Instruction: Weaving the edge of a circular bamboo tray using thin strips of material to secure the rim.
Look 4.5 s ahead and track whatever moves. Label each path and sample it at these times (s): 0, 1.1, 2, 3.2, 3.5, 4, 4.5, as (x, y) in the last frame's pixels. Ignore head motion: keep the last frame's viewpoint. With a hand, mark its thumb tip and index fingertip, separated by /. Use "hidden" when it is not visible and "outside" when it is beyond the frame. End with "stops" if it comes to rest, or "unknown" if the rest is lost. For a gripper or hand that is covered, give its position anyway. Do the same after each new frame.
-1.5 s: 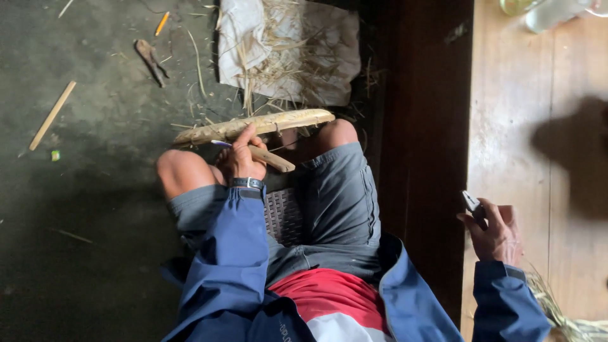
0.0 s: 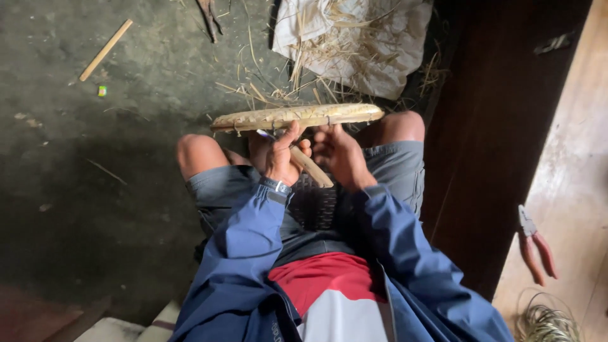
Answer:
round woven bamboo tray: (296, 117) (302, 124) (309, 125) (319, 129) (321, 131) (324, 132) (317, 133)
wooden-handled knife: (302, 160) (301, 182) (297, 171) (406, 205) (493, 237) (535, 285) (544, 296)
purple and white awl: (267, 135) (283, 148) hidden (315, 155) (314, 153) (322, 151) (321, 156)
left hand: (298, 120)/(298, 131) (304, 148)/(309, 144) (278, 132)/(305, 154) (320, 149)/(321, 151) (318, 151)/(317, 156) (326, 152)/(323, 155) (328, 155)/(327, 157)
right hand: (335, 126)/(321, 129) (379, 118)/(372, 124) (384, 118)/(377, 122) (398, 213)/(395, 196) (491, 252)/(487, 232) (534, 301)/(540, 282) (346, 178)/(349, 167)

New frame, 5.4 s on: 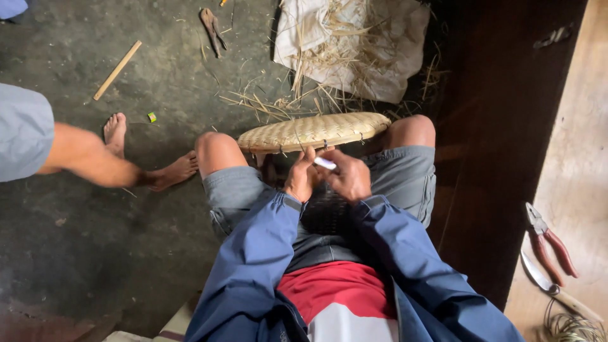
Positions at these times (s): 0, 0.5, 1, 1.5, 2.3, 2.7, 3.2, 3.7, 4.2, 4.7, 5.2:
round woven bamboo tray: (313, 131) (312, 132) (298, 127) (277, 138) (302, 130) (300, 109) (300, 99) (294, 133) (295, 130) (296, 131) (301, 129)
purple and white awl: (325, 163) (357, 142) (364, 139) (366, 138) (381, 136) (374, 131) (380, 129) (381, 134) (375, 129) (376, 129) (370, 128)
thin bamboo binding strip: hidden (349, 112) (358, 110) hidden hidden (387, 134) (401, 123) hidden hidden hidden (385, 122)
left hand: (312, 146)/(315, 143) (271, 142)/(288, 145) (278, 136)/(270, 137) (328, 161)/(324, 145) (275, 150)/(276, 139) (282, 156)/(283, 140) (282, 159)/(282, 146) (276, 154)/(268, 147) (285, 147)/(289, 141) (294, 150)/(296, 147) (298, 151)/(294, 151)
right hand: (324, 171)/(321, 158) (339, 144)/(335, 147) (345, 138)/(340, 142) (348, 139)/(343, 141) (354, 130)/(368, 126) (357, 125)/(357, 135) (362, 123)/(360, 134) (371, 123)/(364, 137) (364, 121)/(358, 135) (366, 121)/(360, 136) (351, 124)/(353, 134)

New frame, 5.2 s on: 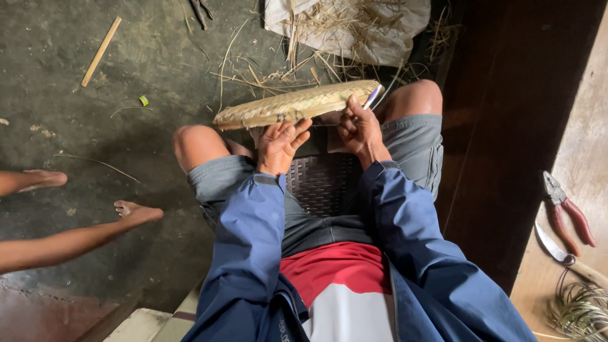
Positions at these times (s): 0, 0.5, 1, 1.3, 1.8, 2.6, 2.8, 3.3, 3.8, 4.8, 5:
purple and white awl: (371, 99) (366, 99) (358, 100) (363, 99) (352, 100) (323, 140) (352, 126) (440, 123) (541, 120) (371, 159) (369, 166)
thin bamboo binding strip: (388, 90) hidden hidden hidden (321, 140) (321, 149) (308, 131) (460, 111) (325, 43) (356, 153) (345, 152)
left hand: (294, 129)/(290, 129) (303, 126)/(303, 119) (298, 119)/(296, 120) (302, 119)/(299, 118) (307, 127)/(308, 135) (312, 140)/(316, 145) (239, 122)/(235, 126) (140, 142)/(143, 144) (154, 133)/(152, 146) (346, 148)/(349, 141) (317, 134)/(318, 136)
right hand: (350, 95)/(352, 106) (341, 100)/(352, 112) (333, 105)/(341, 114) (336, 100)/(340, 114) (334, 102)/(332, 123) (325, 152)/(336, 152) (344, 139)/(351, 139) (559, 88)/(555, 86) (509, 124)/(507, 119) (384, 150)/(374, 151) (377, 155)/(370, 161)

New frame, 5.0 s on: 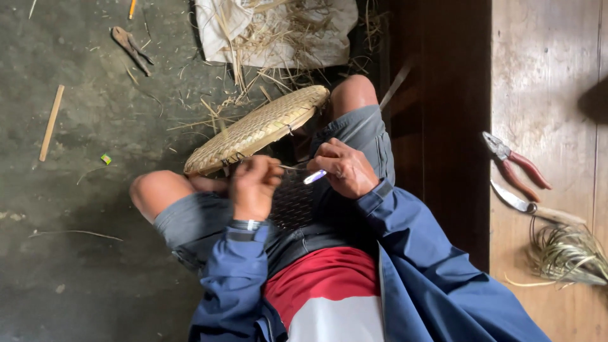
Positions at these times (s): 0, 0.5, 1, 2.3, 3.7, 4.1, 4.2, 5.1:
round woven bamboo tray: (257, 130) (257, 130) (257, 130) (236, 123) hidden (271, 109) (280, 106) outside
purple and white awl: (315, 177) (365, 138) (358, 193) (266, 126) hidden hidden hidden hidden
thin bamboo binding strip: (293, 168) (308, 161) (321, 175) (211, 115) hidden hidden hidden hidden
left hand: (263, 157)/(266, 159) (207, 170)/(206, 169) (337, 182)/(337, 179) (248, 136)/(263, 138) (202, 6)/(206, 13) (219, 15)/(227, 17) (267, 14)/(266, 14) outside
right hand: (321, 164)/(315, 172) (374, 129)/(363, 122) (371, 193)/(366, 181) (282, 124)/(258, 105) unknown

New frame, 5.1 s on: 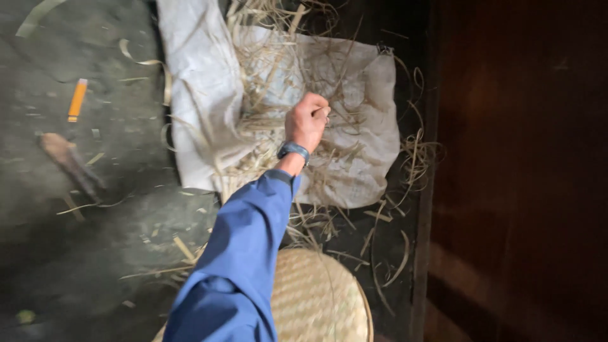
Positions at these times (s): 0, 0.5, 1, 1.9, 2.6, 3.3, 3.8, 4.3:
round woven bamboo tray: (309, 299) outside outside outside stops
long thin binding strip: (328, 106) (254, 340) outside outside outside outside outside outside
left hand: (325, 112)/(324, 106) outside/(256, 314) outside outside outside outside outside outside
right hand: outside/(282, 322) outside outside outside outside outside outside outside

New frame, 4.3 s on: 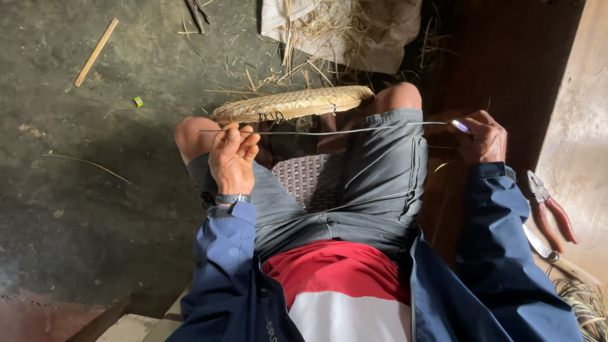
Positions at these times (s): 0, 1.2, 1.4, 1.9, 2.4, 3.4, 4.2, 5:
round woven bamboo tray: (293, 104) (293, 104) (293, 104) (293, 104) (293, 104) (289, 91) (289, 92) (300, 96)
purple and white awl: (460, 125) outside (578, 80) (506, 71) (322, 158) (325, 104) (321, 102) (356, 72)
long thin binding strip: (342, 131) (422, 105) (413, 104) (401, 113) (311, 151) (362, 91) hidden (413, 29)
left hand: (233, 129)/(234, 126) (297, 108)/(304, 105) (241, 108)/(245, 109) (212, 130)/(213, 130) (312, 152)/(311, 150) (285, 93)/(280, 87) (295, 95)/(286, 84) (279, 67)/(278, 51)
right hand: (455, 125)/(453, 123) (559, 79)/(528, 91) (555, 67)/(526, 79) (479, 70)/(468, 79) (329, 154)/(312, 147) (320, 103)/(325, 104) (313, 100)/(319, 97) (335, 71)/(338, 70)

